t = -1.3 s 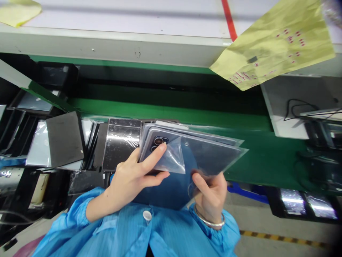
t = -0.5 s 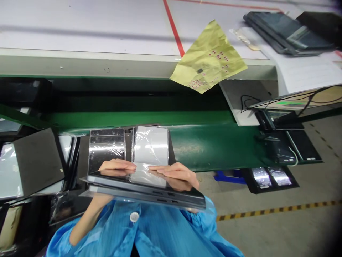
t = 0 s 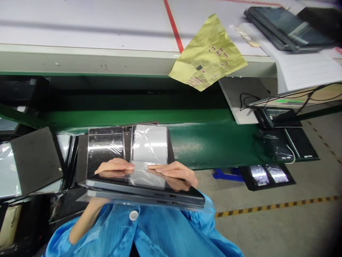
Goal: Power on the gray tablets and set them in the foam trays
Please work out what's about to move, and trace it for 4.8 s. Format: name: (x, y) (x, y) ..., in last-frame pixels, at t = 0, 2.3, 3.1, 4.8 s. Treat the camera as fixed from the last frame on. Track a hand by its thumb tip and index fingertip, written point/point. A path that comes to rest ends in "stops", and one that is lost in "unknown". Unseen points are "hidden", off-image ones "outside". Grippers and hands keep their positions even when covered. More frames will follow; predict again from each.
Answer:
gray tablet with purple wallpaper: (145, 181) (124, 185) (144, 179) (123, 158)
gray tablet with orange fruit wallpaper: (145, 196) (124, 198) (146, 192) (175, 150)
left hand: (119, 175)/(127, 170) (95, 214)/(83, 183) (106, 193)/(115, 176) (103, 155)/(91, 136)
right hand: (174, 184)/(163, 175) (174, 189)/(161, 183) (165, 178)/(152, 169) (174, 179)/(176, 142)

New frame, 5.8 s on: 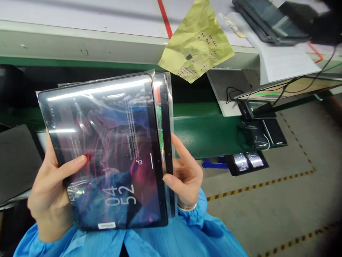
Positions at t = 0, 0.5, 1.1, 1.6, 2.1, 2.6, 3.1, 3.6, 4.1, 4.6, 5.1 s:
gray tablet with purple wallpaper: (106, 153) (110, 155) outside outside (9, 169) (72, 139) (136, 151) (178, 155) hidden hidden hidden
gray tablet with orange fruit wallpaper: (166, 146) (153, 143) (83, 160) outside hidden hidden (214, 145) (188, 133) (177, 133) (169, 126) (169, 126)
black foam tray: (15, 164) (15, 164) (15, 164) (15, 164) outside (94, 97) (142, 130) (162, 144) (163, 145) hidden hidden
gray tablet with blue wallpaper: (136, 137) (136, 137) (136, 137) (136, 137) (136, 137) (136, 137) (136, 137) (136, 137) (136, 137) (141, 142) (150, 144)
left hand: (91, 151)/(67, 117) (95, 155)/(64, 118) outside unknown
right hand: (162, 176)/(172, 135) (156, 162)/(162, 134) (139, 147)/(144, 135) (122, 153)/(128, 143) (124, 151)/(126, 141) (144, 145)/(145, 134) (178, 155)/(186, 139) (187, 139)/(188, 133) (171, 131)/(173, 125) (151, 142)/(156, 144) (165, 146)/(170, 145)

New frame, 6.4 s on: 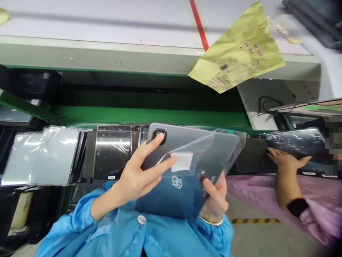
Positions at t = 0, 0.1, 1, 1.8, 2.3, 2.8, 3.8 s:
gray tablet with blue wallpaper: (184, 171) (184, 172) (189, 183) (192, 183) (191, 180) (190, 177) (190, 173)
left hand: (154, 165)/(173, 160) (155, 167)/(173, 162) (182, 185)/(192, 185) (157, 156)/(160, 158) (156, 152)/(153, 157) (160, 151)/(155, 156) (177, 155)/(155, 150)
right hand: (204, 175)/(208, 155) (205, 175)/(208, 156) (202, 194)/(197, 174) (196, 182)/(198, 182) (196, 182)/(199, 180) (198, 181)/(204, 179) (199, 183)/(204, 179)

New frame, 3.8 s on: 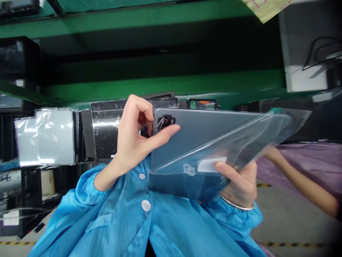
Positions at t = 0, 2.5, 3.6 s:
gray tablet with blue wallpaper: (200, 151) (194, 153) (175, 159)
left hand: (181, 128)/(150, 124) (79, 129)/(65, 121) (134, 137)/(142, 135)
right hand: (210, 160)/(217, 155) (208, 153)/(214, 148) (188, 157)/(183, 146)

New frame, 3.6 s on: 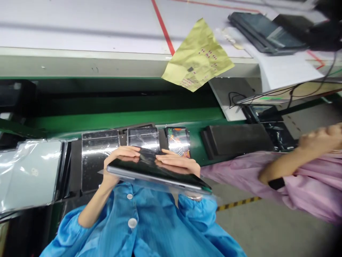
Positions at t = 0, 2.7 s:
gray tablet with blue wallpaper: (158, 173) (126, 188)
left hand: (128, 160)/(133, 158) (122, 190)/(118, 199)
right hand: (166, 172)/(162, 164) (161, 183)/(148, 179)

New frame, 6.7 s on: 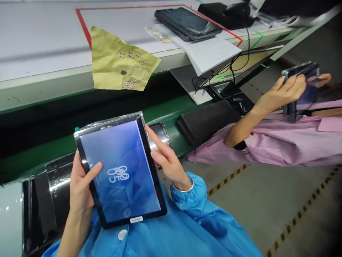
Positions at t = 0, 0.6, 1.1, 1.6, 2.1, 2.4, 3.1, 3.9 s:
gray tablet with blue wallpaper: (121, 171) (148, 153) (188, 129) (180, 132) (172, 138) (172, 137) (171, 140) (171, 140)
gray tablet with dark screen: hidden (118, 160) (118, 160) (118, 160) (118, 160) (118, 160) (122, 163) (97, 165)
left hand: (103, 160)/(88, 142) (129, 137)/(117, 131) (139, 138)/(136, 133) (116, 145)/(114, 143) (111, 147)/(109, 145) (102, 156)/(91, 150) (119, 168)/(102, 161) (103, 168)/(109, 155)
right hand: (150, 150)/(143, 127) (172, 147)/(165, 132) (201, 140)/(200, 136) (192, 136)/(191, 136) (182, 140)/(181, 140) (175, 140)/(174, 138) (134, 164)/(134, 153) (113, 184)/(104, 168)

